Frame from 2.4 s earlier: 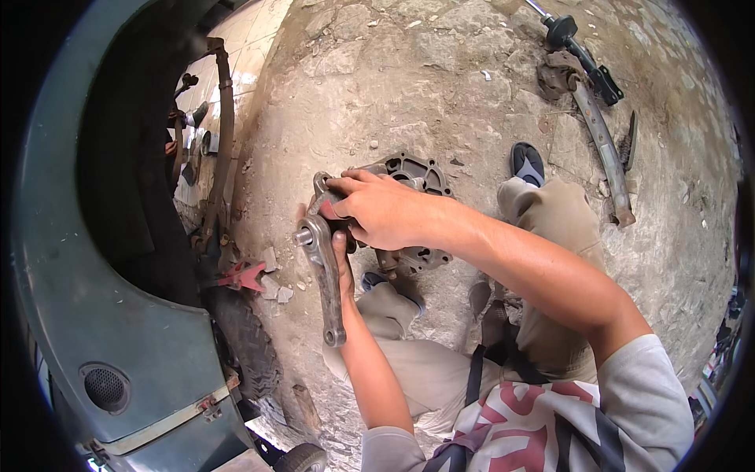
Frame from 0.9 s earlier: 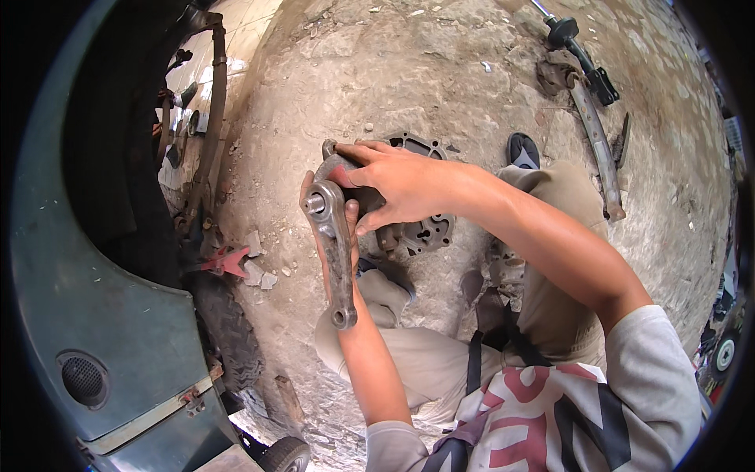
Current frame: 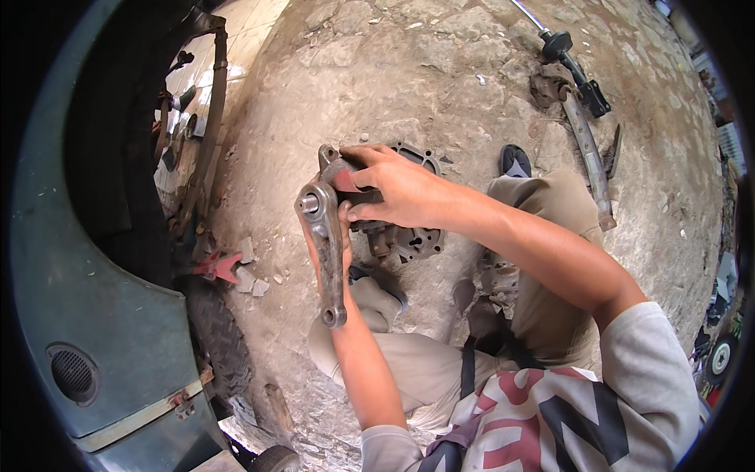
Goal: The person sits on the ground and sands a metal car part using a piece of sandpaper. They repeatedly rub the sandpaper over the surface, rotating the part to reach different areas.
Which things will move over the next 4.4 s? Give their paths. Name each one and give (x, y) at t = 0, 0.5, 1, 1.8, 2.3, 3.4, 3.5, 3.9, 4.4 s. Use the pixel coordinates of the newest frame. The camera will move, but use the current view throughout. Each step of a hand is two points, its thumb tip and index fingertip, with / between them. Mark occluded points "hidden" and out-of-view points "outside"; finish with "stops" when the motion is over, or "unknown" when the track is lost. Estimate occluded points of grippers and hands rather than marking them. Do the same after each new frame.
red sandpaper piece: (346, 181) (345, 180) (360, 159) (358, 148) (328, 156) (336, 150) (333, 155) (331, 157) (324, 162)
left hand: (344, 201)/(314, 180) (348, 202)/(315, 176) (369, 188)/(337, 166) (354, 230)/(320, 191) (306, 210)/(292, 190) (304, 169)/(309, 158) (300, 173)/(306, 159) (311, 176)/(303, 166) (307, 185)/(302, 172)
right hand: (353, 220)/(336, 185) (350, 226)/(332, 186) (358, 177)/(352, 169) (350, 135)/(351, 129) (331, 150)/(321, 153) (341, 152)/(348, 150) (343, 155)/(349, 149) (330, 157)/(343, 154) (327, 152)/(339, 168)

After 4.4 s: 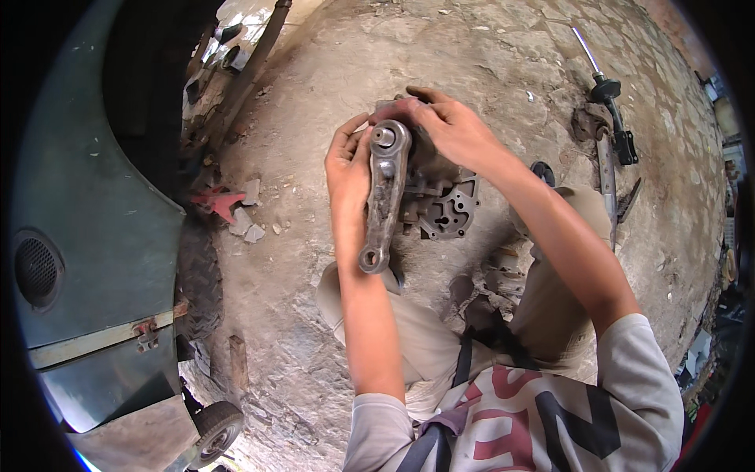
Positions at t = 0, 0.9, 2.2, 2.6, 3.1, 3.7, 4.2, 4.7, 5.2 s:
red sandpaper piece: (395, 111) (387, 116) (416, 110) (389, 121) (392, 115) (382, 114) (381, 115) (395, 112) (405, 109)
left hand: (369, 127)/(366, 114) (326, 135)/(358, 126) (362, 129)/(388, 122) (350, 138)/(364, 136) (373, 132)/(372, 119) (365, 142)/(375, 137) (369, 136)/(368, 121) (350, 140)/(389, 140) (351, 134)/(393, 134)
right hand: (409, 100)/(406, 122) (403, 107)/(402, 100) (437, 101)/(433, 119) (407, 104)/(402, 115) (408, 114)/(401, 113) (394, 120)/(391, 117) (402, 125)/(397, 113) (407, 114)/(413, 126) (419, 106)/(420, 119)

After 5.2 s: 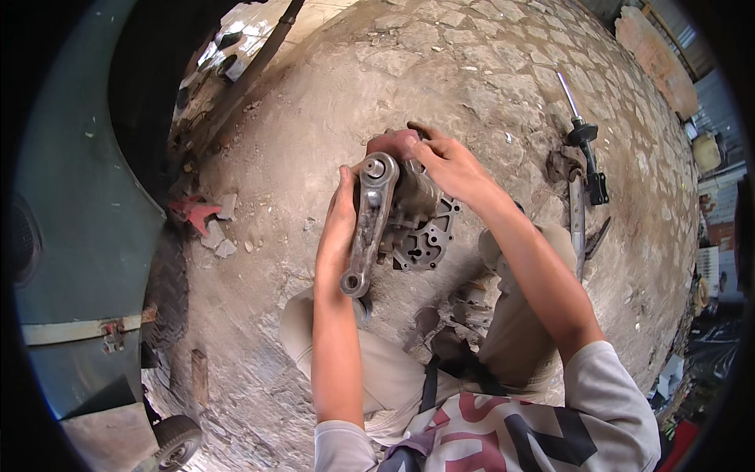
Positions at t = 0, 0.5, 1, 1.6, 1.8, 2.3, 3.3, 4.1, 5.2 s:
red sandpaper piece: (393, 143) (393, 142) (392, 138) (383, 145) (388, 139) (393, 134) (396, 144) (369, 147) (368, 152)
left hand: (341, 162)/(379, 166) (341, 161)/(383, 170) (339, 163)/(373, 163) (359, 184)/(342, 152) (362, 177)/(342, 144) (366, 161)/(366, 143) (370, 156)/(379, 156) (351, 174)/(357, 168) (359, 189)/(361, 185)
right hand: (407, 142)/(405, 153) (408, 134)/(404, 152) (408, 129)/(402, 146) (386, 160)/(386, 151) (393, 151)/(398, 148) (400, 137)/(408, 139) (403, 147)/(401, 140) (387, 145)/(383, 142) (402, 128)/(397, 133)

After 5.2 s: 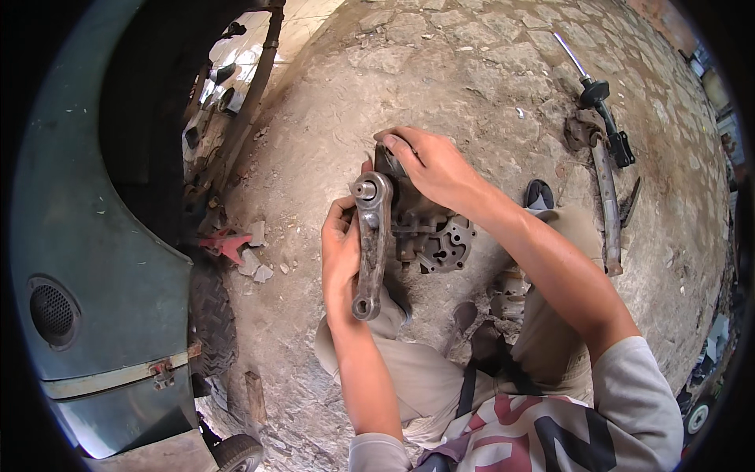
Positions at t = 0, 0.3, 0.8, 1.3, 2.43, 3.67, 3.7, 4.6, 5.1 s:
red sandpaper piece: (366, 166) (365, 166) (366, 193) (364, 183) (367, 162) (374, 154) (373, 157) (382, 155) (398, 150)
left hand: (365, 206)/(367, 200) (366, 207)/(368, 201) (382, 210)/(379, 203) (381, 213)/(379, 202) (359, 195)/(365, 185) (355, 202)/(358, 183) (352, 203)/(355, 182) (348, 210)/(346, 188) (350, 205)/(348, 186)
right hand: (388, 139)/(387, 143) (391, 144)/(390, 141) (398, 153)/(389, 131) (394, 148)/(394, 105) (392, 173)/(382, 144) (405, 181)/(396, 168) (403, 181)/(395, 168) (411, 179)/(403, 167) (419, 170)/(407, 158)

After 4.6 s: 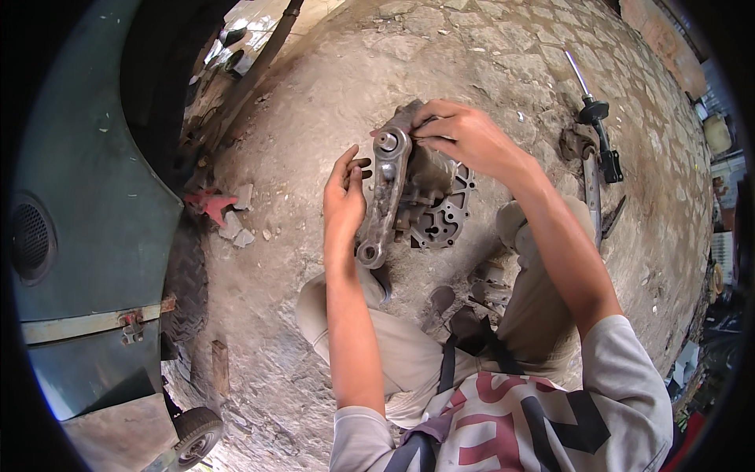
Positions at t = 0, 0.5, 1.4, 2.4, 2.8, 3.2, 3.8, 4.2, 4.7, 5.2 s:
red sandpaper piece: (402, 117) (418, 115) (398, 111) (386, 118) (383, 119) (370, 128) (376, 131) (369, 140) (370, 135) (377, 133)
left hand: (356, 166)/(357, 147) (360, 161)/(359, 144) (383, 134)/(379, 129) (363, 130)/(361, 122) (357, 132)/(358, 123) (339, 139)/(349, 131) (349, 138)/(369, 131) (357, 145)/(362, 132) (351, 138)/(351, 125) (350, 131)/(369, 121)
right hand: (426, 143)/(419, 132) (435, 136)/(425, 125) (429, 127)/(416, 100) (411, 114)/(407, 92) (408, 115)/(397, 93) (401, 116)/(392, 104) (403, 106)/(395, 103) (393, 110)/(380, 109) (401, 104)/(388, 102) (413, 101)/(408, 104)

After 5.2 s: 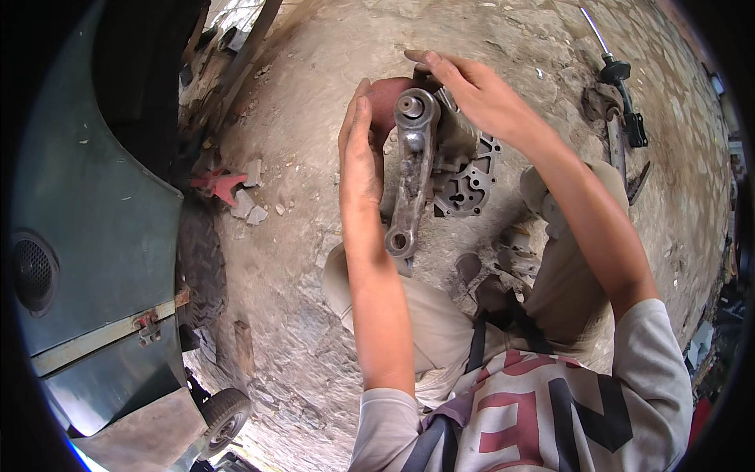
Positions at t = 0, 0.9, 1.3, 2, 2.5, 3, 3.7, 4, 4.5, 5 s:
red sandpaper piece: (387, 97) (385, 98) (405, 101) (387, 98) (374, 117) (347, 123) (434, 52) (409, 78) (413, 79) (402, 77)
metal gearbox housing with lever arm: (438, 160) (444, 161) (454, 166) (442, 159) stops
left hand: (355, 96)/(376, 84) (382, 101)/(396, 94) (405, 106)/(412, 94) (384, 105)/(398, 98) (371, 116)/(385, 106) (344, 138)/(332, 130) (329, 131)/(329, 110) (383, 125)/(375, 105) (389, 125)/(373, 102) (389, 124)/(377, 104)
right hand: (426, 58)/(420, 62) (425, 59)/(421, 60) (427, 69)/(427, 66) (423, 65)/(422, 62) (427, 63)/(424, 62) (399, 128)/(376, 65) (440, 71)/(441, 53) (429, 92)/(422, 77) (425, 79)/(405, 78) (420, 85)/(408, 82)

